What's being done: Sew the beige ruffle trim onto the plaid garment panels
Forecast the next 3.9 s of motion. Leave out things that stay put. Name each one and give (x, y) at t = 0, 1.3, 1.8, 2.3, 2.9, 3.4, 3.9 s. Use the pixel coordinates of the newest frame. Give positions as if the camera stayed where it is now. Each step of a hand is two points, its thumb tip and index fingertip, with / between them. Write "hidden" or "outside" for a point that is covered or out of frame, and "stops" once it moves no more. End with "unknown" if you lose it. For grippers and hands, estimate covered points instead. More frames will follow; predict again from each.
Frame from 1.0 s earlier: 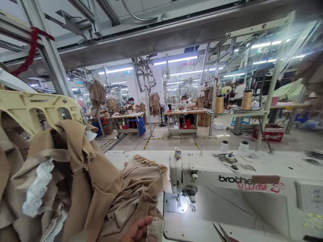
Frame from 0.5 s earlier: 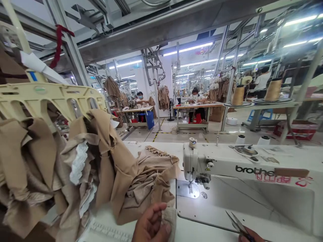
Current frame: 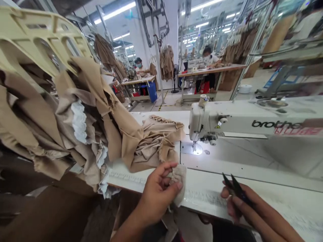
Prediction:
green and blue thread snips: (238, 191) (199, 217) (183, 179) (179, 169) (175, 157) (166, 140) (206, 217)
beige garment panel with sewn ruffle: (159, 148) (161, 152) (161, 145) (152, 159) (154, 167) (144, 186) (159, 176)
left hand: (186, 184)/(177, 165) (197, 231)/(195, 183) (146, 172)/(149, 162) (171, 148)/(169, 143) (143, 186)/(142, 180) (159, 215)/(157, 200) (180, 199)/(178, 175)
right hand: (232, 208)/(222, 198) (188, 204)/(194, 224) (177, 191)/(172, 180) unknown

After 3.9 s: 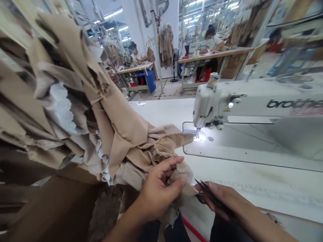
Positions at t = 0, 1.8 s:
beige garment panel with sewn ruffle: (164, 161) (172, 160)
left hand: (188, 182)/(184, 159) (199, 184)/(199, 157)
right hand: (209, 181)/(204, 204) (200, 174)/(203, 189)

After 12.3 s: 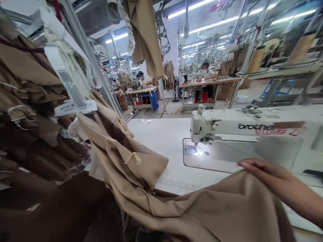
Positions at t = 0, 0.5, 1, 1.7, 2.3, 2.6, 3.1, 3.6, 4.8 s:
beige plaid garment panel: (222, 212) (199, 189) (187, 176) (183, 185) (194, 175) (180, 172) (176, 170) (172, 160) (182, 168)
left hand: (170, 206)/(171, 199) (173, 168)/(192, 184) (172, 128)/(185, 134) (179, 152)/(174, 156) (171, 155)/(166, 157) (170, 160)/(168, 160) (168, 145)/(165, 148) (155, 139)/(153, 142) (181, 159)/(178, 149)

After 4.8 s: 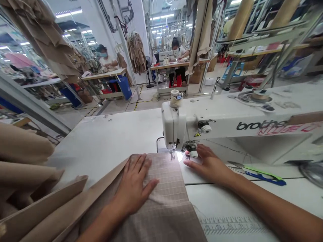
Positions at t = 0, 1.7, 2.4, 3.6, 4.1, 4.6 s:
beige plaid garment panel: (156, 198) (155, 210) (153, 227) stops
beige ruffle trim strip: outside outside outside (106, 234) outside hidden
left hand: (155, 178)/(151, 160) outside/(159, 215) outside unknown

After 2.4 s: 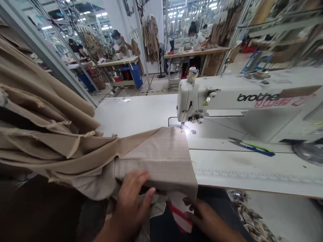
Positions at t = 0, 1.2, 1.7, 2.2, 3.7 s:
beige ruffle trim strip: (156, 207) (129, 168) (129, 192) outside (228, 234)
right hand: (183, 208)/(179, 202) outside unknown

